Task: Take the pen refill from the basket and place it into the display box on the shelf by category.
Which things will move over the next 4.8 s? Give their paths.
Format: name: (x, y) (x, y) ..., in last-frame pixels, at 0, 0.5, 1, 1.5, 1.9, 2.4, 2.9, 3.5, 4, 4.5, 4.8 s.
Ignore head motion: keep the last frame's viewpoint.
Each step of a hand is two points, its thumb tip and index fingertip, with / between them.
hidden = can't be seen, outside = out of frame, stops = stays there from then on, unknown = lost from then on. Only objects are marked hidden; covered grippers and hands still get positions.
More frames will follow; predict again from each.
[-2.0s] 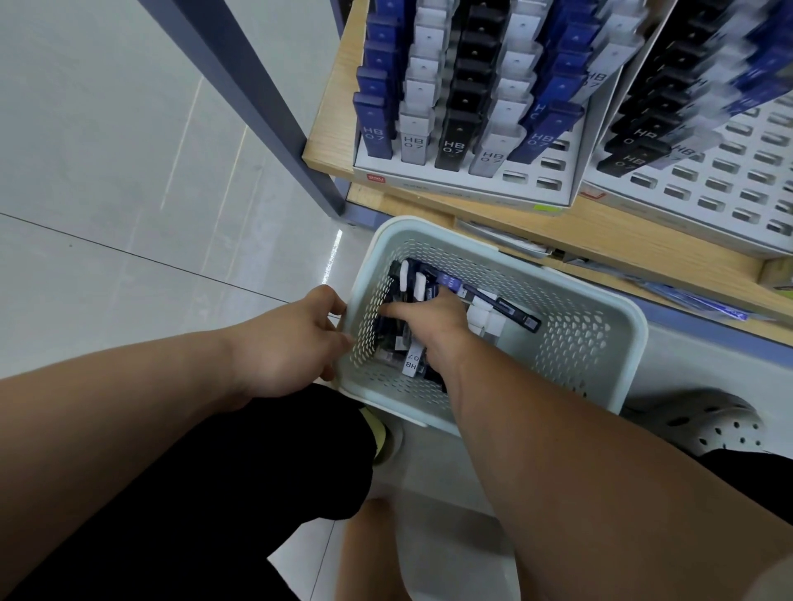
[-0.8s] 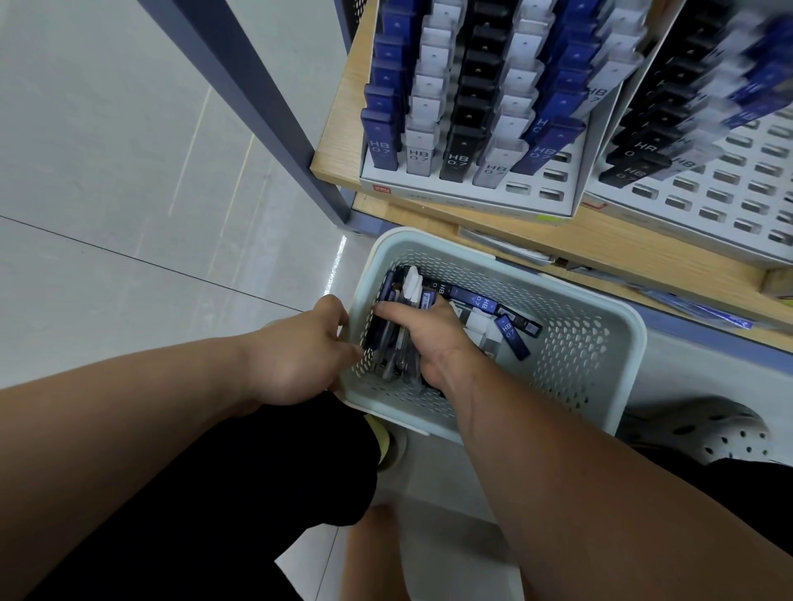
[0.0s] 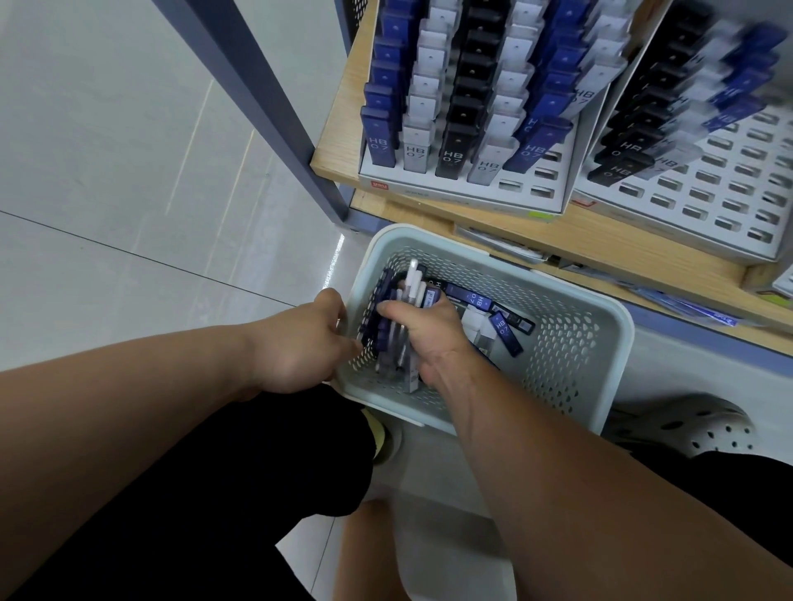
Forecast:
bunch of refill cases: (408, 325) (460, 343) (494, 332) (573, 290) (566, 301) (724, 282) outside outside outside outside outside
blue HB refill case: hidden (435, 341) (455, 296) (487, 280) (498, 279) (602, 252) outside outside (779, 57) (770, 136) (766, 146)
pale grey HB refill case: hidden hidden hidden hidden hidden hidden outside outside (711, 164) (685, 180) (675, 178)
left hand: (364, 340)/(348, 327) (377, 326)/(348, 316) (458, 333)/(460, 338) (479, 313)/(483, 322) (491, 306)/(497, 322) (705, 416)/(599, 317) (780, 431)/outside outside (671, 157)/(716, 128) (678, 144)/(713, 145) (663, 140)/(711, 145)
right hand: (373, 312)/(386, 301) (437, 326)/(474, 314) (459, 294)/(474, 292) (528, 303)/(574, 266) (539, 270)/(572, 240) (726, 226)/(718, 246) outside outside outside outside outside

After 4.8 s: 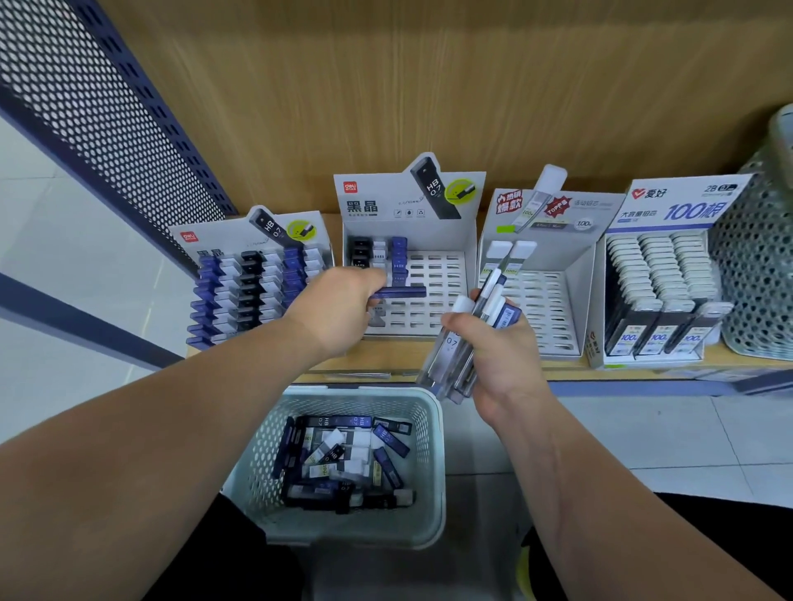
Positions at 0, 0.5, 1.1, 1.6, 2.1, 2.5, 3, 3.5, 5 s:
bunch of refill cases: (468, 337) (461, 339) (462, 332) (440, 321) (405, 331) (413, 331) (476, 331) (481, 328) (472, 335)
blue HB refill case: (399, 292) (403, 294) (406, 283) (352, 270) (278, 285) (288, 305) (397, 271) (402, 281) hidden
pale grey HB refill case: (450, 338) (442, 340) (445, 334) (422, 323) (386, 335) (396, 337) (458, 333) (462, 330) (454, 333)
left hand: (358, 302)/(365, 303) (365, 301)/(373, 298) (392, 314)/(383, 302) (342, 286)/(353, 287) (265, 287)/(257, 279) (284, 300)/(273, 289) (389, 262)/(393, 256) (395, 275)/(395, 280) (439, 346)/(451, 317)
right hand: (440, 316)/(464, 301) (433, 319)/(456, 302) (435, 314)/(457, 295) (412, 299)/(433, 285) (369, 310)/(389, 293) (382, 311)/(402, 297) (449, 310)/(465, 295) (455, 307)/(472, 290) (445, 310)/(459, 299)

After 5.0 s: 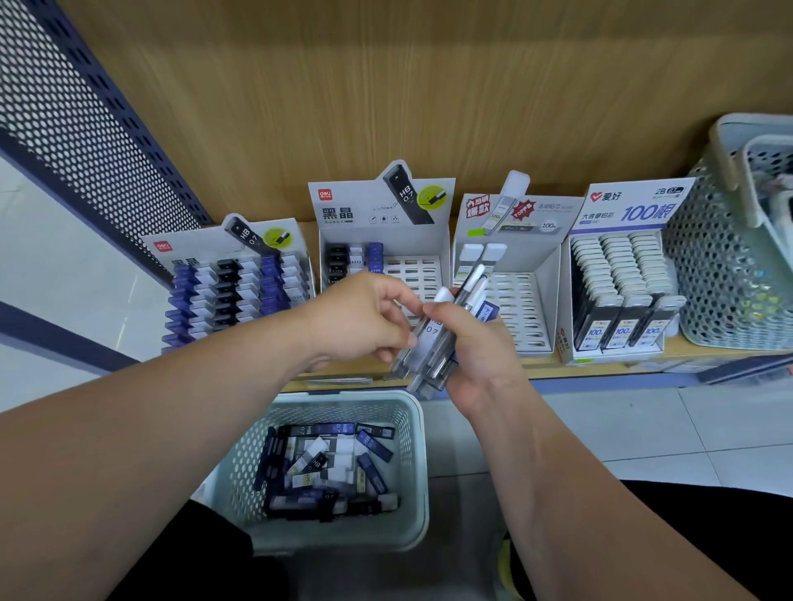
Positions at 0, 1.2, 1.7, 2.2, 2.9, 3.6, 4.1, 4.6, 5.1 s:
bunch of refill cases: (446, 333) (649, 360) (667, 306) (691, 303) (666, 306) (646, 312) (655, 309) (587, 306) (528, 308)
clear refill case with white cap: hidden (578, 339) (571, 280) (531, 249) (530, 257) (539, 256) (532, 259) (532, 259) hidden
pale grey HB refill case: (429, 332) (595, 379) (611, 317) (637, 313) (618, 319) (604, 329) (607, 314) (468, 305) (382, 257)
clear refill case with white cap: hidden hidden hidden hidden hidden hidden hidden (585, 271) (519, 276)
left hand: (415, 345)/(425, 316) (559, 305)/(566, 291) (564, 254)/(553, 253) (528, 243)/(531, 239) (526, 246)/(517, 253) (533, 257)/(541, 240) (636, 321)/(630, 293) (481, 288)/(490, 270) (376, 249)/(372, 247)
right hand: (419, 311)/(433, 300) (606, 345)/(598, 317) (630, 282)/(636, 269) (656, 269)/(662, 257) (630, 278)/(641, 266) (608, 291)/(618, 270) (614, 284)/(627, 283) (553, 289)/(562, 268) (493, 299)/(493, 279)

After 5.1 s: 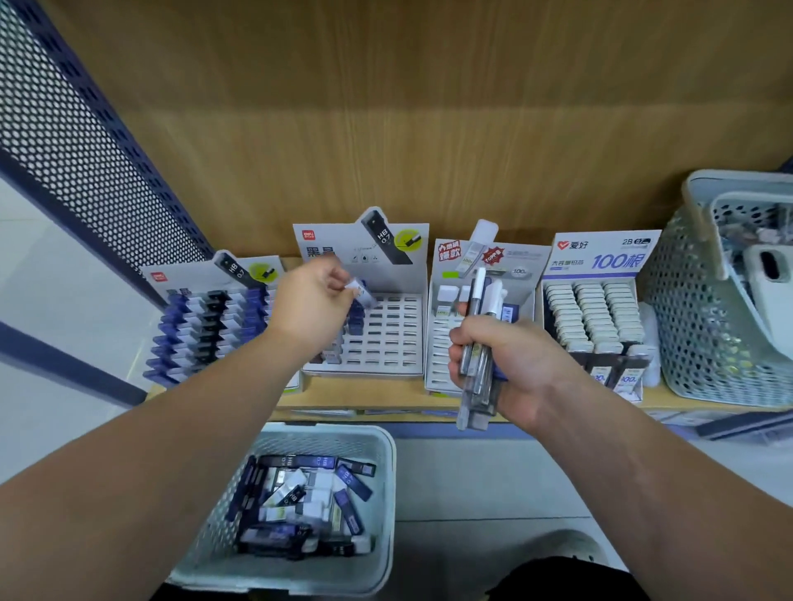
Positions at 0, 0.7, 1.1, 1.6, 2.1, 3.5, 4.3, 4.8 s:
bunch of refill cases: (481, 351) (485, 344) (487, 348) (485, 361) (499, 375) (598, 362) (599, 366) (570, 389)
pale grey HB refill case: (361, 294) (374, 288) (378, 292) hidden hidden (385, 291) stops
clear refill case with white cap: (473, 320) (478, 317) (480, 320) (465, 329) (465, 336) (504, 296) (513, 299) hidden
clear refill case with white cap: hidden hidden hidden hidden (497, 357) (596, 344) (594, 349) (554, 367)
left hand: (351, 286)/(347, 285) (368, 284)/(372, 286) (368, 283)/(372, 286) (470, 288)/(463, 292) (459, 313)/(472, 316) (495, 288)/(499, 287) (500, 302)/(505, 300) (566, 327)/(561, 318)
right hand: (448, 341)/(449, 321) (455, 335)/(456, 310) (455, 337)/(456, 314) (448, 357)/(448, 336) (460, 338)/(452, 333) (565, 330)/(574, 333) (563, 337)/(569, 337) (519, 359)/(513, 350)

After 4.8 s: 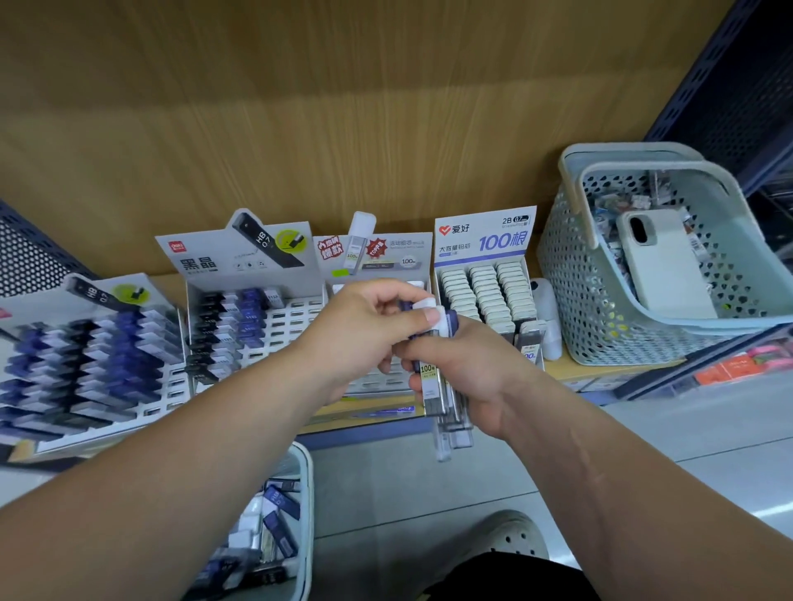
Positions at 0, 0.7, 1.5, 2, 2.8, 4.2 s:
bunch of refill cases: (446, 378) (424, 364) (441, 362) (442, 362) (439, 363) (438, 368)
clear refill case with white cap: (430, 357) (403, 330) (329, 304) (335, 301) (343, 305) hidden
clear refill case with white cap: hidden hidden (445, 351) (445, 353) (443, 354) (412, 329)
left hand: (438, 314)/(435, 306) (391, 284)/(390, 282) (335, 299)/(331, 303) (343, 293)/(344, 296) (336, 296)/(331, 299) (390, 300)/(394, 287)
right hand: (394, 353)/(387, 345) (390, 285)/(374, 306) (409, 297)/(410, 315) (411, 300)/(412, 318) (405, 296)/(410, 318) (424, 286)/(407, 317)

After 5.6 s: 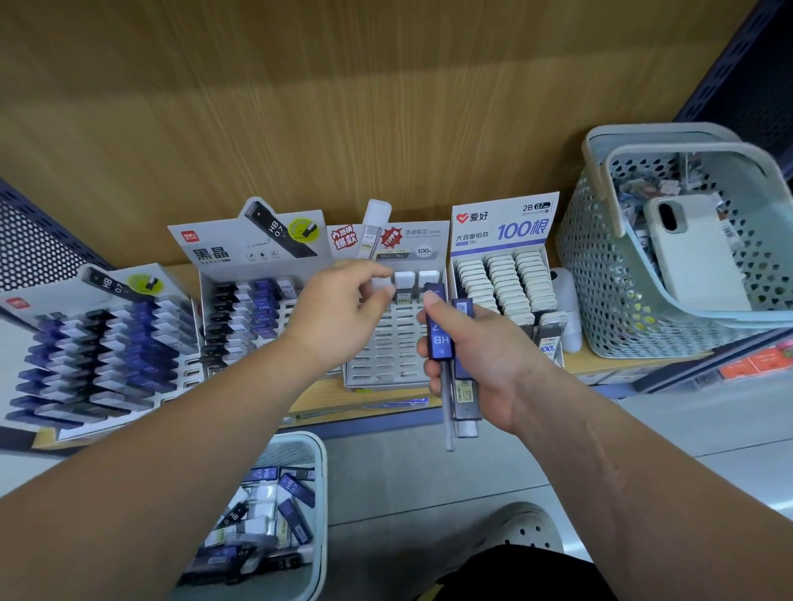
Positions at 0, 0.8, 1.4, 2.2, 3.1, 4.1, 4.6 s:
bunch of refill cases: (454, 362) (377, 354) (334, 369) (372, 369) (380, 401) (412, 375) (402, 355)
blue HB refill case: (437, 322) (319, 325) (249, 372) (258, 334) hidden (264, 341) hidden
black HB refill case: hidden (354, 305) (310, 327) (348, 327) (315, 359) (296, 287) (305, 287)
left hand: (385, 283)/(389, 279) (293, 333)/(279, 321) (247, 356)/(250, 330) (248, 330)/(255, 328) (295, 337)/(299, 339) (287, 281)/(292, 277) (286, 292)/(310, 273)
right hand: (420, 291)/(417, 317) (324, 298)/(332, 311) (280, 330)/(291, 330) (325, 327)/(335, 330) (315, 365)/(318, 364) (362, 328)/(363, 332) (372, 300)/(369, 296)

